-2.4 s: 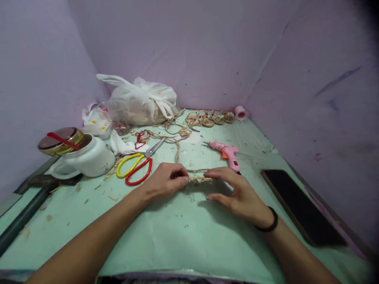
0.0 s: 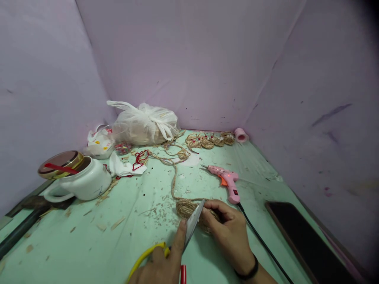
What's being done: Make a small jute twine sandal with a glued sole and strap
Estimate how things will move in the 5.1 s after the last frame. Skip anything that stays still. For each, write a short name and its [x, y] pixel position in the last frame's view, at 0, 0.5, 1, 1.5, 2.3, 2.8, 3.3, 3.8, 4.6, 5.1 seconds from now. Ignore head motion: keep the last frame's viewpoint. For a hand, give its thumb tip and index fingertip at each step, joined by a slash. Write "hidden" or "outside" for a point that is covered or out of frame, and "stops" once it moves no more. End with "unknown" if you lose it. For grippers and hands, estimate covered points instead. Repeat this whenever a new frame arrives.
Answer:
woven jute sandal sole: [195, 213] [195, 215] [194, 220] [194, 219] [196, 222] [194, 217] [197, 221] [195, 223] [145, 175] [147, 176]
red and yellow handled scissors: hidden hidden hidden [163, 256] [165, 253] [124, 207] [126, 202] stops
right hand: [202, 207]/[200, 208] [201, 211]/[198, 213] [201, 221]/[197, 220] [201, 217]/[199, 219] [201, 213]/[199, 215] [202, 220]/[199, 220] [205, 233]/[205, 212] [213, 229]/[202, 206] [156, 175]/[151, 168] [153, 181]/[149, 172]

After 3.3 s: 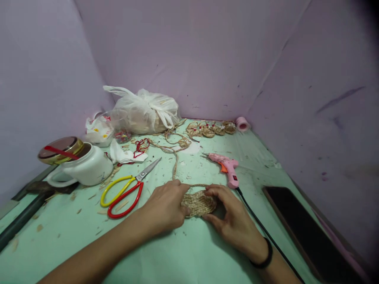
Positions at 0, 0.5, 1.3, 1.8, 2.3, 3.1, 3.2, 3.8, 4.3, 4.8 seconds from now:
woven jute sandal sole: [197, 204] [196, 205] [144, 161] [147, 163] [148, 164] [149, 165] [149, 165] [148, 166] [150, 164] [156, 167]
left hand: [189, 209]/[192, 194] [182, 201]/[185, 198] [139, 162]/[143, 158] [141, 166]/[142, 169] [144, 169]/[142, 172] [143, 170]/[144, 171] [143, 170]/[144, 171] [144, 173]/[145, 170] [142, 181]/[142, 169] [139, 158]/[144, 148]
right hand: [205, 214]/[206, 195] [213, 209]/[203, 190] [157, 162]/[152, 155] [154, 168]/[150, 159] [157, 168]/[153, 164] [158, 170]/[153, 166] [159, 169]/[152, 166] [159, 170]/[153, 167] [162, 167]/[157, 163] [168, 170]/[162, 167]

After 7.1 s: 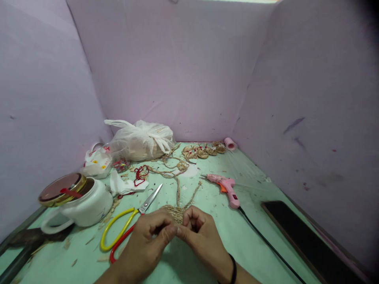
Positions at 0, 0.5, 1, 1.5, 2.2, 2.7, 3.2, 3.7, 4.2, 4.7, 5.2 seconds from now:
woven jute sandal sole: [175, 213] [175, 213] [175, 213] [185, 213] [188, 205] [182, 210] [183, 210] [183, 208] [182, 208] [173, 214] [175, 219]
red and yellow handled scissors: [135, 219] [135, 219] [135, 218] [137, 210] [161, 217] [161, 217] [162, 218] [155, 211] [138, 197] [136, 199] [136, 199]
left hand: [177, 224]/[174, 237] [174, 232]/[167, 254] [125, 230]/[137, 215] [129, 220]/[140, 200] [150, 222]/[162, 206] [149, 223]/[160, 207] [150, 224]/[160, 215] [146, 216]/[156, 204] [145, 195]/[144, 189] [168, 211]/[164, 207] [174, 226]/[169, 217]
right hand: [170, 229]/[185, 227] [164, 250]/[178, 250] [188, 206]/[191, 205] [186, 209]/[189, 207] [194, 198]/[191, 193] [187, 207]/[183, 197] [188, 207]/[185, 198] [191, 203]/[187, 197] [189, 216]/[189, 206] [192, 200]/[189, 193] [180, 220]/[181, 202]

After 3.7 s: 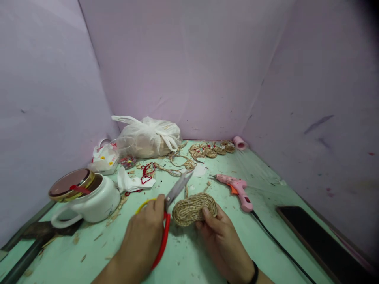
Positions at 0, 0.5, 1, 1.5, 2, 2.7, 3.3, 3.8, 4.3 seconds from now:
woven jute sandal sole: [195, 210] [193, 209] [183, 215] [185, 220] [185, 212] [186, 206] [190, 204] [197, 228] [197, 228]
red and yellow handled scissors: [163, 210] [146, 196] stops
left hand: [155, 215]/[164, 203] [153, 194]/[152, 187] [178, 212]/[173, 207] [184, 229]/[178, 218] [190, 221]/[184, 221] [187, 215]/[182, 215] [170, 204]/[164, 216] [171, 212]/[166, 224] [168, 207]/[166, 218]
right hand: [203, 205]/[199, 198] [201, 219]/[200, 208] [203, 201]/[199, 194] [192, 223]/[191, 203] [195, 208]/[193, 216] [191, 217]/[190, 216] [194, 216]/[195, 215] [224, 195]/[227, 203] [234, 177]/[229, 184]

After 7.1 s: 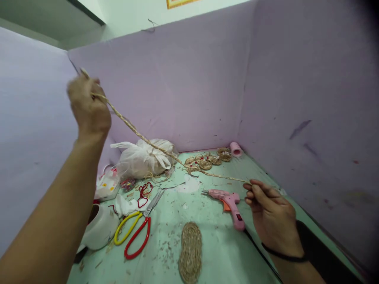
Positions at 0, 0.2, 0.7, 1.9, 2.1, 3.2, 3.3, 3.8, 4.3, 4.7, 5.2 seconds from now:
long jute twine strand: [163, 151] [160, 155] [177, 222] [170, 204] [170, 205] [159, 200] [159, 198] [155, 201] [153, 204] [151, 206] [148, 210]
left hand: [111, 92]/[108, 92] [113, 117]/[106, 109] [176, 178]/[181, 171] [187, 235]/[190, 241] [188, 237]/[189, 247] [154, 219]/[155, 221] [158, 223]/[158, 226] [164, 229]/[164, 236] [164, 231]/[164, 239] [165, 236]/[166, 244] [176, 251]/[176, 263]
right hand: [252, 186]/[254, 183] [244, 188]/[246, 183] [201, 216]/[203, 214] [191, 233]/[190, 226] [196, 236]/[188, 230] [220, 204]/[217, 197] [217, 210]/[213, 201] [202, 225]/[191, 218] [196, 235]/[187, 222] [210, 231]/[214, 241] [199, 249]/[197, 246]

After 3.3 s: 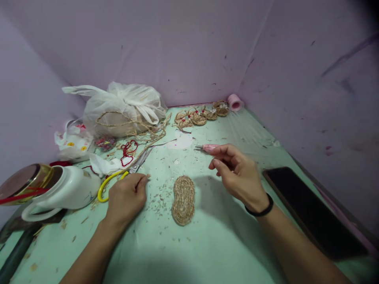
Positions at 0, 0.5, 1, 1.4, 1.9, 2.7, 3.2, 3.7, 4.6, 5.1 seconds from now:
woven jute sandal sole: [184, 200] [184, 200] [182, 202] [183, 201] [181, 197] [182, 197] [181, 199] [178, 196] [199, 185] [197, 187]
long jute twine strand: [144, 155] [140, 158] [139, 160] [137, 162] [135, 168] [135, 167] [134, 167] stops
left hand: [145, 179]/[146, 182] [153, 185]/[153, 191] [153, 187]/[154, 192] [155, 190]/[157, 197] [167, 202]/[168, 210] [167, 203]/[168, 211] [165, 197]/[168, 204] [149, 182]/[152, 189] [152, 186]/[154, 191] [153, 185]/[155, 190]
right hand: [214, 162]/[210, 154] [195, 178]/[183, 173] [189, 187]/[179, 176] [203, 182]/[206, 190] [191, 197]/[189, 195] [194, 196]/[195, 201] [188, 187]/[190, 194] [174, 208]/[187, 194] [206, 181]/[217, 194] [198, 211]/[206, 186]

